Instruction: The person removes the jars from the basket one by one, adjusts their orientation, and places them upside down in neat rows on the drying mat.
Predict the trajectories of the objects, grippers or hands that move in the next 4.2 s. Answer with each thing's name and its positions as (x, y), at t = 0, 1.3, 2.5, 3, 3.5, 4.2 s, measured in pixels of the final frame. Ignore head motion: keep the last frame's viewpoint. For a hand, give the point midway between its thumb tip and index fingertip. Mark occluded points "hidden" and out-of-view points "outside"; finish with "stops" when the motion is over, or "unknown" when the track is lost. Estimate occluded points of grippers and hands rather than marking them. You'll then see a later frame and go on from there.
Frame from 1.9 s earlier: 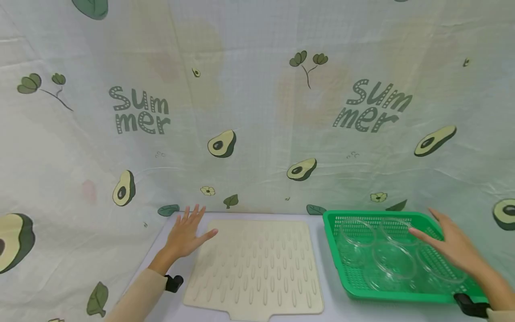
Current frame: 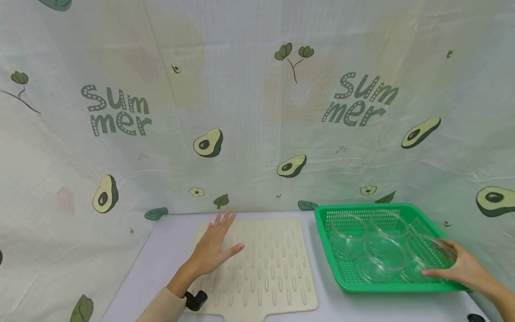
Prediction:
clear plastic jar: (424, 259) (432, 254) (415, 224) (400, 221) (385, 226) (371, 228)
left hand: (239, 231) (243, 230) (265, 226) (292, 222) (333, 220) (375, 218)
right hand: (440, 253) (445, 243) (431, 221) (413, 224) (397, 228) (376, 230)

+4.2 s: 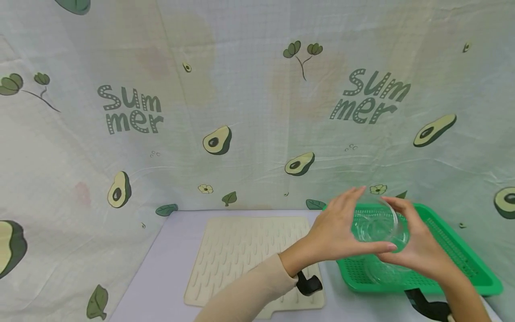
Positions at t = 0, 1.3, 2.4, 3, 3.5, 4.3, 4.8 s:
clear plastic jar: (380, 225) (369, 220) (353, 202) (348, 197) (339, 196) (334, 194) (331, 194)
left hand: (384, 216) (377, 211) (344, 192) (330, 185) (324, 183) (314, 182) (286, 181)
right hand: (385, 228) (374, 221) (385, 208) (370, 208) (358, 202) (353, 202) (351, 198)

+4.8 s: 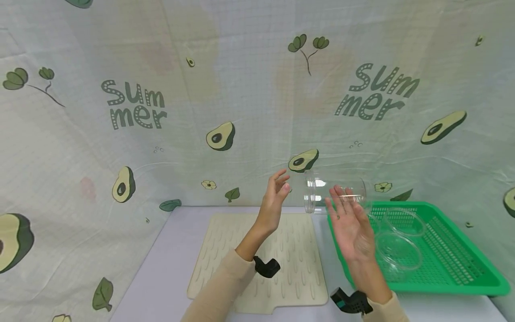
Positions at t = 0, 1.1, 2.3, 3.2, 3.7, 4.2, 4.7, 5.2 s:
clear plastic jar: (335, 192) (297, 188) (268, 194) (242, 207) (235, 211) (232, 211) (230, 215) (231, 216)
left hand: (290, 178) (237, 204) (218, 237) (219, 248) stops
right hand: (355, 197) (317, 185) (275, 194) (249, 200) (239, 203) (233, 206) (233, 211) (236, 208)

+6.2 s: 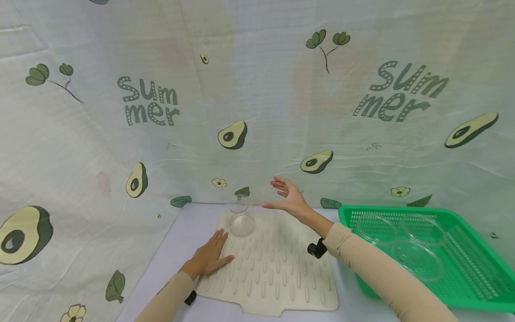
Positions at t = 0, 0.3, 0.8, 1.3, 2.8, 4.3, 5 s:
left hand: (230, 247) (229, 247) (230, 248) (229, 248) (239, 247) (262, 247) (272, 247)
right hand: (270, 191) (282, 192) (317, 196) (366, 203) (437, 249) (432, 267) (428, 269)

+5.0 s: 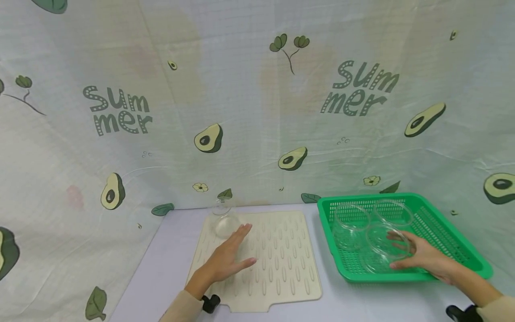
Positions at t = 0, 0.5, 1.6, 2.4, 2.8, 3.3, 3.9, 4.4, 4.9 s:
clear plastic jar: (385, 250) (385, 249) (396, 229) (372, 216) (350, 210) (328, 199) (303, 198) (289, 198) (283, 198)
left hand: (253, 245) (255, 244) (249, 241) (245, 237) (240, 232) (240, 227) (252, 213) (253, 206) (256, 199)
right hand: (398, 250) (396, 249) (408, 227) (385, 211) (360, 205) (334, 201) (309, 200) (292, 201) (281, 203)

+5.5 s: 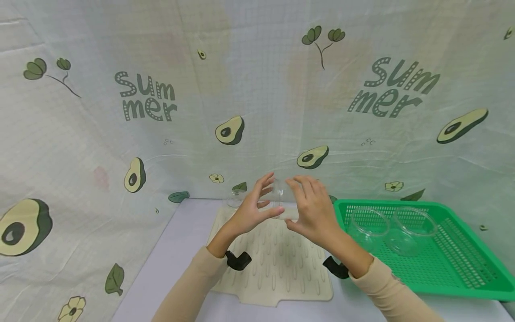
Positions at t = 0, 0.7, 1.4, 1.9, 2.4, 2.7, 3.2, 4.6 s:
left hand: (279, 191) (282, 192) (281, 193) (279, 190) (276, 187) (276, 186) (273, 187) (258, 189)
right hand: (288, 203) (286, 204) (285, 203) (293, 198) (314, 188) (317, 192) (309, 195) (306, 191)

